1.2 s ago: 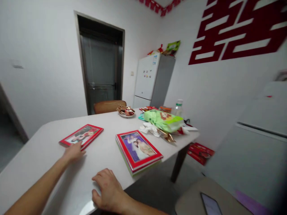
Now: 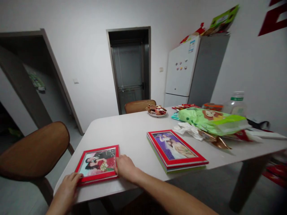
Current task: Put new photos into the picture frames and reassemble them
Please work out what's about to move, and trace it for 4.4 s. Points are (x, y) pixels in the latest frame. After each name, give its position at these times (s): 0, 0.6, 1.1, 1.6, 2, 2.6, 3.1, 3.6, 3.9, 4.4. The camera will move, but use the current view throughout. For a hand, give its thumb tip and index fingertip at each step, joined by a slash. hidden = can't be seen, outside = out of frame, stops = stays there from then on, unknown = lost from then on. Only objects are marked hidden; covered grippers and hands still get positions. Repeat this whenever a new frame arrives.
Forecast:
small red picture frame: (99, 164) (96, 192) (108, 177) (108, 175) (111, 177) (111, 177) (112, 176) (112, 178) stops
wedding photo of couple in red dress and dark suit: (99, 162) (96, 191) (107, 174) hidden hidden hidden hidden hidden hidden hidden
left hand: (75, 189)/(85, 177) outside/(100, 196) (114, 211)/(110, 170) (93, 182)/(93, 168) (99, 189)/(95, 174) (98, 188)/(98, 171) stops
right hand: (115, 171)/(118, 168) (117, 171)/(119, 169) (126, 154)/(127, 144) (101, 204)/(90, 193) (121, 172)/(116, 167) (125, 162)/(123, 160) (103, 168)/(105, 169) (112, 158)/(110, 158) (116, 188)/(110, 188) (114, 188)/(115, 176)

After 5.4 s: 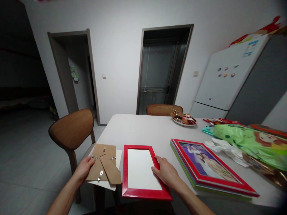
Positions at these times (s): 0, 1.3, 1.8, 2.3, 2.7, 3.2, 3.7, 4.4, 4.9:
small red picture frame: (143, 170) (147, 171) (147, 171) (150, 166) (147, 165) (146, 170) stops
brown backing board with stand: (104, 163) (110, 163) (111, 164) (105, 163) stops
wedding photo of couple in red dress and dark suit: (142, 169) (146, 170) (146, 170) (148, 165) (134, 152) (123, 167) (122, 162) (135, 169) (136, 172)
left hand: (98, 160)/(98, 159) (102, 159)/(102, 156) (111, 165)/(110, 154) (150, 191)/(142, 165) (132, 171)/(132, 152) (111, 180)/(109, 167) (116, 183)/(126, 163) (131, 186)/(139, 173) (126, 163)/(125, 155)
right hand: (156, 166)/(156, 156) (158, 165)/(152, 154) (158, 165)/(157, 157) (159, 158)/(154, 159) (156, 157)/(154, 156) (160, 164)/(159, 160) (129, 156)/(132, 143) (142, 169)/(138, 158) (146, 171)/(141, 159)

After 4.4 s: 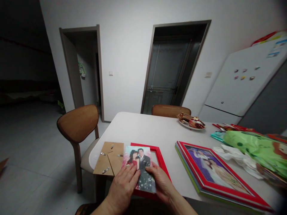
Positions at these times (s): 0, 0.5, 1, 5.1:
wedding photo of couple in red dress and dark suit: (139, 167) (139, 170) (136, 177) (136, 165)
left hand: (133, 183)/(142, 171) (130, 160)/(129, 152) (132, 165)/(131, 160) (128, 145)/(128, 143)
right hand: (145, 168)/(141, 157) (150, 171)/(145, 157) (144, 178)/(141, 163) (210, 160)/(209, 161)

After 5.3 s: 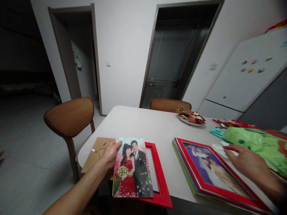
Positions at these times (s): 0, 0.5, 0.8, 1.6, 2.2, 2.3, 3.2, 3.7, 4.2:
wedding photo of couple in red dress and dark suit: (132, 167) (136, 173) (132, 175) (143, 168) (131, 162) (135, 166) (141, 163) (139, 165) (141, 166)
left hand: (126, 142)/(125, 142) (130, 148)/(131, 146) (129, 154)/(129, 151) (131, 153)/(128, 146) (130, 165)/(133, 158) (131, 168)/(135, 160) (128, 176)/(132, 160) (129, 179)/(134, 163) (87, 173)/(97, 162)
right hand: (215, 146)/(217, 149) (141, 168)/(138, 161) (139, 169)/(137, 162) (150, 158)/(145, 154) (145, 159)/(144, 150) (145, 160)/(141, 153) (150, 160)/(146, 151) (148, 159)/(152, 157) (119, 168)/(120, 159)

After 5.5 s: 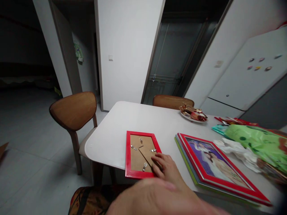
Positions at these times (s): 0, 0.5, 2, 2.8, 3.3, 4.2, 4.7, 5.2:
small red picture frame: (143, 153) (143, 153) (142, 155) (142, 156) (143, 158) (143, 160) (133, 151) (136, 156)
brown backing board with stand: (143, 153) (143, 152) (141, 155) (141, 155) (142, 158) (141, 160) hidden hidden
wedding photo of couple in red dress and dark suit: hidden hidden hidden hidden hidden hidden (133, 148) (136, 155)
right hand: (156, 163)/(152, 157) (156, 154)/(153, 151) (147, 171)/(141, 167) (131, 150)/(130, 156) (139, 141)/(136, 141) (149, 134)/(148, 137) (147, 151)/(150, 144) (149, 150)/(150, 142)

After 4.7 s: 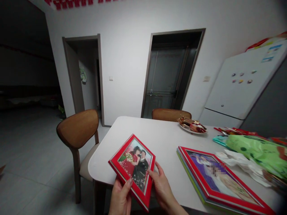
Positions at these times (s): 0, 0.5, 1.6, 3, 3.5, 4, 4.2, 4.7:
small red picture frame: (135, 167) (140, 173) (138, 171) (138, 171) (138, 172) (140, 175) stops
wedding photo of couple in red dress and dark suit: (136, 164) (139, 172) (138, 170) (138, 170) (138, 170) (140, 174) stops
right hand: (149, 166)/(152, 159) (151, 165)/(152, 157) (139, 171)/(136, 163) (145, 177)/(142, 169) (147, 169)/(146, 159) (151, 161)/(154, 152) (151, 158)/(155, 152) (146, 158)/(144, 154)

